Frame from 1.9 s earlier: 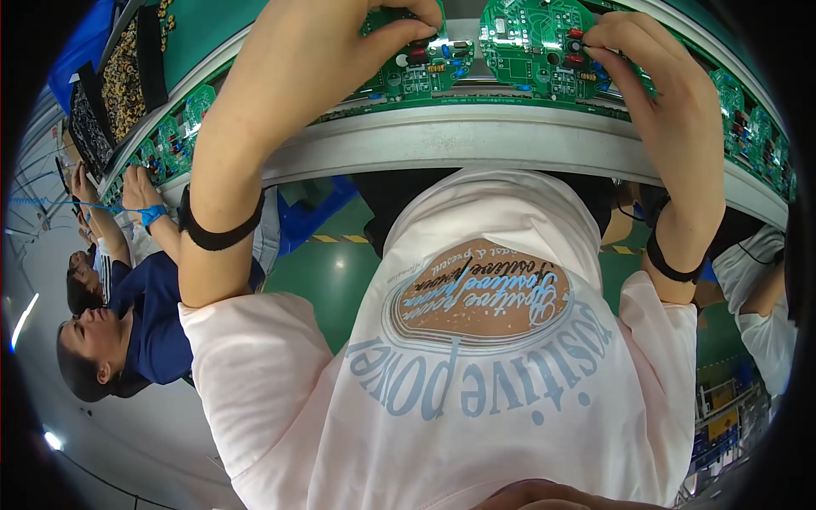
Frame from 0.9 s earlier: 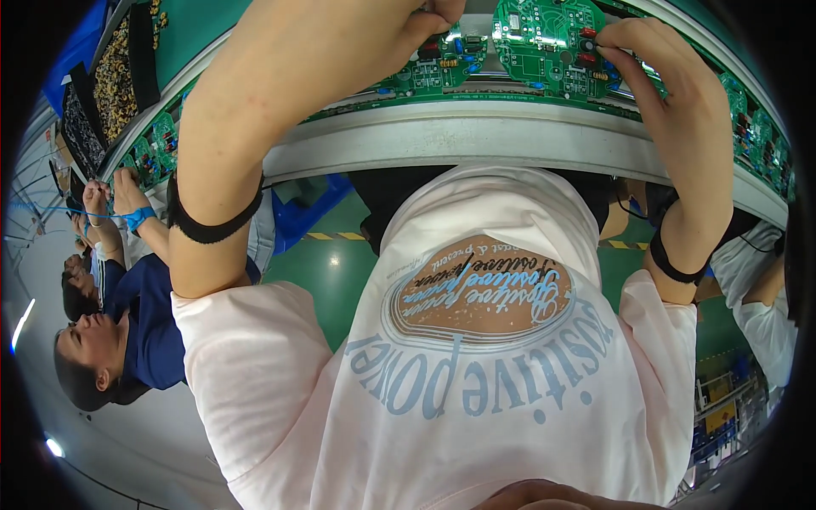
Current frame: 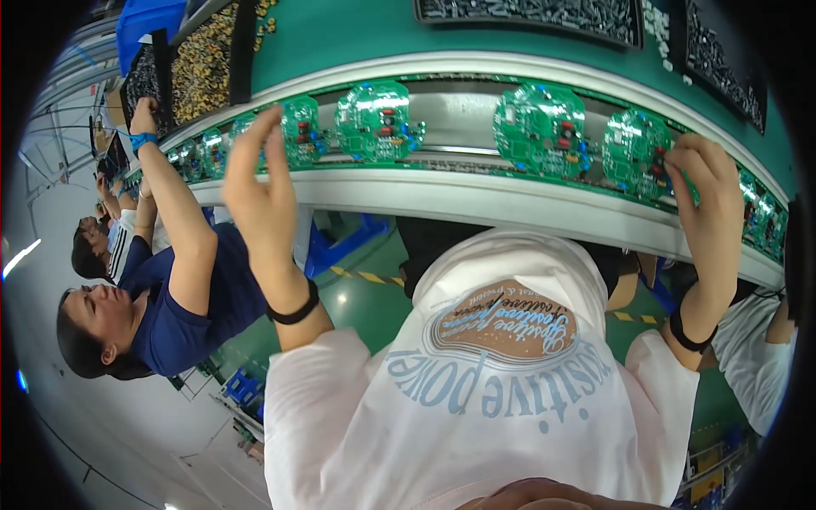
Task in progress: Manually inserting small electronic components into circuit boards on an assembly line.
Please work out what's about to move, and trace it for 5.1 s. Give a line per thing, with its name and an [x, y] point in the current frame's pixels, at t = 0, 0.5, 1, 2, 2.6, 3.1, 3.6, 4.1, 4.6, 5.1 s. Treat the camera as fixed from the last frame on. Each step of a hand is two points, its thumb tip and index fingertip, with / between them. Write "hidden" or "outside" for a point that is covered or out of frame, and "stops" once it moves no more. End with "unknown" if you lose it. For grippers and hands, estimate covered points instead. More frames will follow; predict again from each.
black tray of small grey capacitors: [529, 13] [529, 13] [529, 13] [529, 13] outside outside [484, 9] outside outside outside
left hand: [275, 133]/[272, 113] [373, 144]/[358, 103] [426, 144]/[410, 101] [421, 147]/[414, 126] [381, 61]/[357, 12] outside [348, 50]/[376, 35] [390, 52]/[414, 54] [430, 50]/[459, 66] [422, 45]/[450, 57]
right hand: [677, 166]/[679, 155] [654, 161]/[658, 145] [685, 164]/[687, 144] [530, 6]/outside [564, 50]/[550, 34] [591, 97]/[582, 81] [629, 140]/[630, 115] [586, 49]/[582, 40] outside unknown

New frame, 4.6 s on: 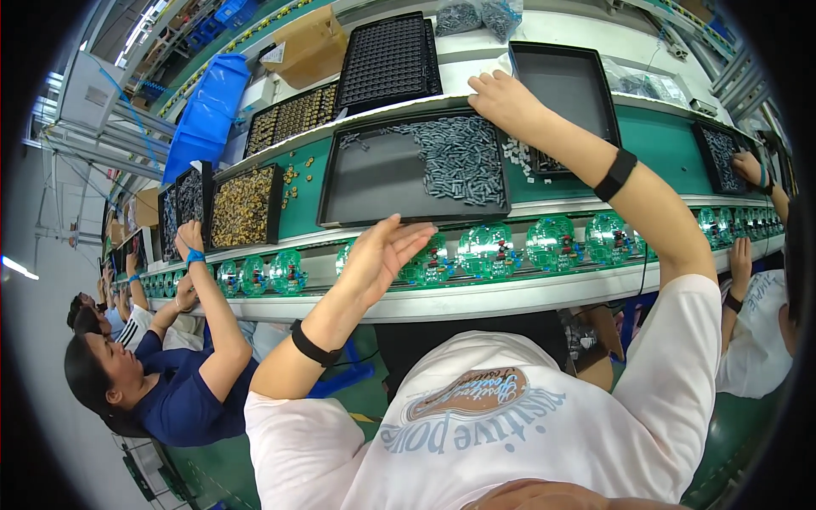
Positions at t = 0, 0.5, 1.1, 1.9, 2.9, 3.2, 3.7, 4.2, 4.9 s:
black tray of small grey capacitors: [414, 168] [410, 165] [444, 162] [379, 151] stops
clear plastic component bag with white label: [644, 83] [644, 83] [644, 83] [620, 96] [566, 128] [515, 177] [514, 154] [500, 151] [443, 202]
blue anti-static strap on coiled cord: [479, 91] [472, 72] [464, 83] [455, 95] stops
left hand: [391, 215]/[410, 223] [386, 212]/[404, 217] [409, 211]/[431, 220] [374, 233]/[386, 234] [516, 190]/[506, 127] [463, 161]/[462, 145] [455, 208]/[443, 155] [449, 178]/[443, 128] [341, 134]/[346, 169]
right hand: [487, 105]/[479, 100] [481, 59]/[479, 54] [526, 96]/[519, 89] [643, 108]/[647, 104] [592, 102]/[566, 101] [543, 149]/[513, 138] [575, 62]/[566, 87] [532, 70]/[487, 62] [413, 127]/[398, 144]

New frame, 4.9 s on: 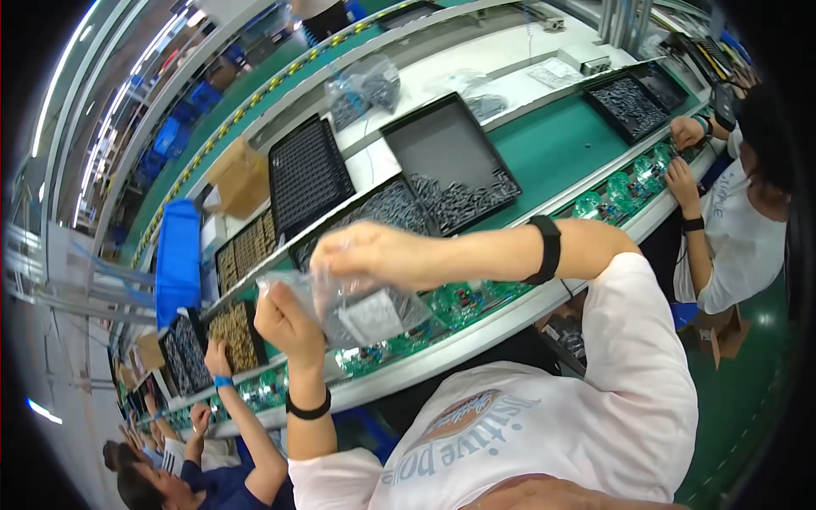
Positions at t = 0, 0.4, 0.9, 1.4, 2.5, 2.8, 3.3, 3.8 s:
clear plastic component bag with white label: [357, 309] [350, 310] [350, 338] [357, 308] [353, 257] [359, 259] [316, 262] [310, 254]
left hand: [274, 279]/[291, 299] [336, 320]/[334, 322] [356, 362]/[354, 358] [343, 348]/[329, 341] [345, 287]/[326, 276] [355, 300]/[339, 296] [303, 262]/[299, 256] [294, 241]/[293, 232]
right hand: [318, 259]/[314, 274] [321, 303]/[326, 302] [356, 343]/[350, 334] [383, 320]/[359, 295] [411, 265]/[367, 243] [416, 275]/[376, 265] [345, 224]/[343, 215] [338, 226]/[340, 205]

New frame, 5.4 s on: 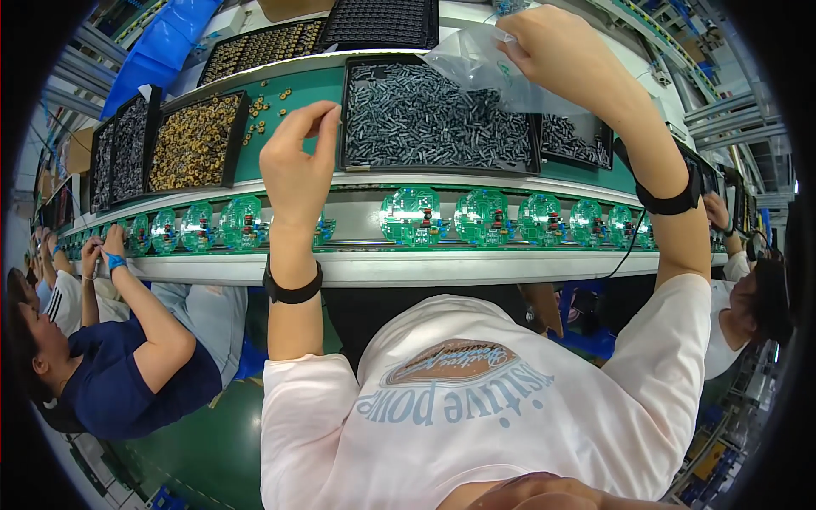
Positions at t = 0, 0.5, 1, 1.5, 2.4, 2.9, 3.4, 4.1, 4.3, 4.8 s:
clear plastic component bag with white label: [491, 66] [497, 81] [482, 79] [478, 85] [503, 57] [492, 53] [502, 48] [619, 273] [622, 302] [539, 307]
left hand: [337, 115]/[333, 108] [351, 158]/[348, 150] [378, 217]/[375, 214] [376, 212]/[373, 209] [372, 209]/[371, 206] [375, 212]/[371, 208] [372, 209]/[370, 206] [347, 205]/[345, 198] [341, 200]/[335, 191] [336, 201]/[329, 193]
right hand: [509, 47]/[523, 49] [536, 103]/[528, 82] [514, 105]/[506, 85] [514, 103]/[504, 86] [519, 34]/[533, 34] [532, 97]/[529, 77] [530, 85]/[532, 67] [669, 263]/[663, 249] [625, 314]/[618, 304] [549, 329]/[546, 324]

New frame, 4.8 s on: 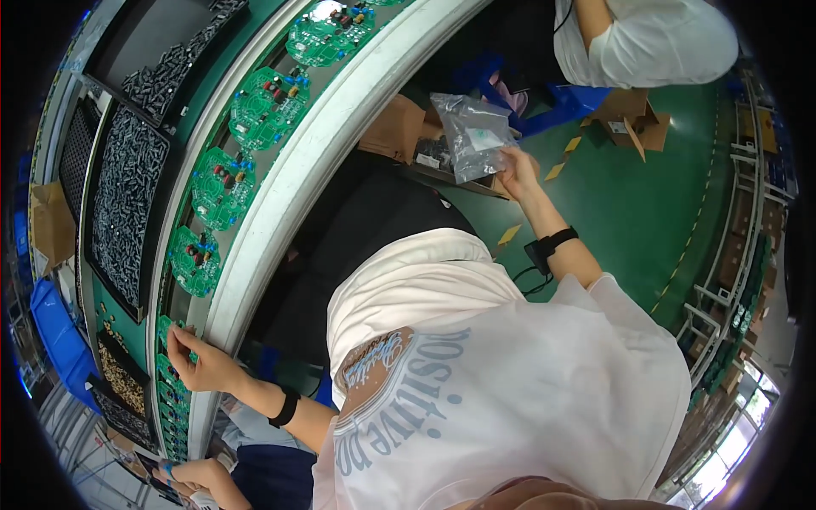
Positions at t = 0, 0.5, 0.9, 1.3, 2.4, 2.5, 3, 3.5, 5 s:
clear plastic component bag with white label: [474, 135] [405, 33] hidden outside hidden hidden hidden hidden hidden
small grey capacitor: hidden hidden hidden hidden hidden hidden [122, 169] [176, 131] [211, 160]
small grey capacitor: hidden hidden hidden hidden hidden hidden [105, 227] [107, 214] [165, 242]
left hand: [175, 327]/[170, 324] [192, 324]/[187, 322] [196, 327]/[192, 326] [198, 333]/[195, 332] [124, 256]/[110, 243] [121, 248]/[110, 237] [103, 235]/[100, 223] [103, 228]/[99, 212] [153, 264]/[161, 241]
right hand: [505, 146]/[498, 144] [467, 6]/outside unknown

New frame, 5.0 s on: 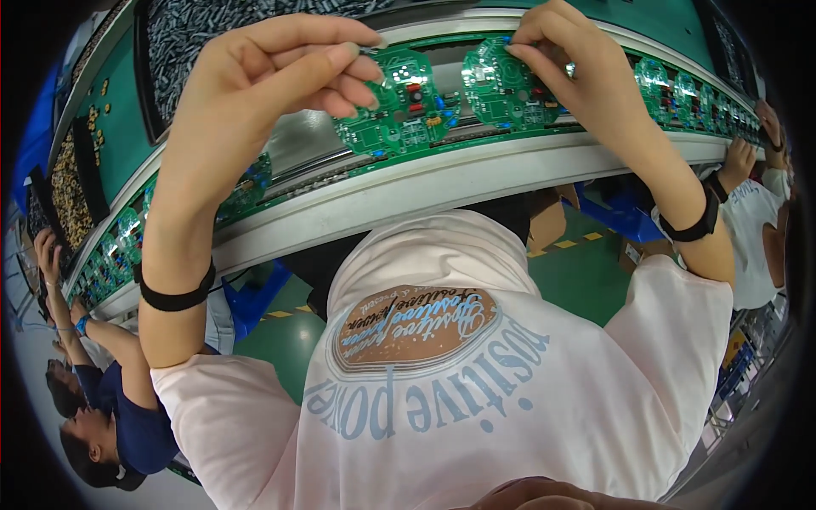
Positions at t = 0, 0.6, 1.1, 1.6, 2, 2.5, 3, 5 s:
small grey capacitor: [370, 47] [371, 60] [429, 52] [403, 53] [382, 55] hidden hidden hidden
black cylindrical capacitor: hidden hidden hidden [597, 46] [596, 60] [574, 69] [538, 113] hidden
left hand: [324, 52]/[353, 39] [345, 58]/[356, 40] [393, 59]/[403, 48] [352, 62]/[357, 51] [354, 60]/[358, 46] outside outside [387, 130]/[394, 112]
right hand: [516, 52]/[530, 47] outside unknown

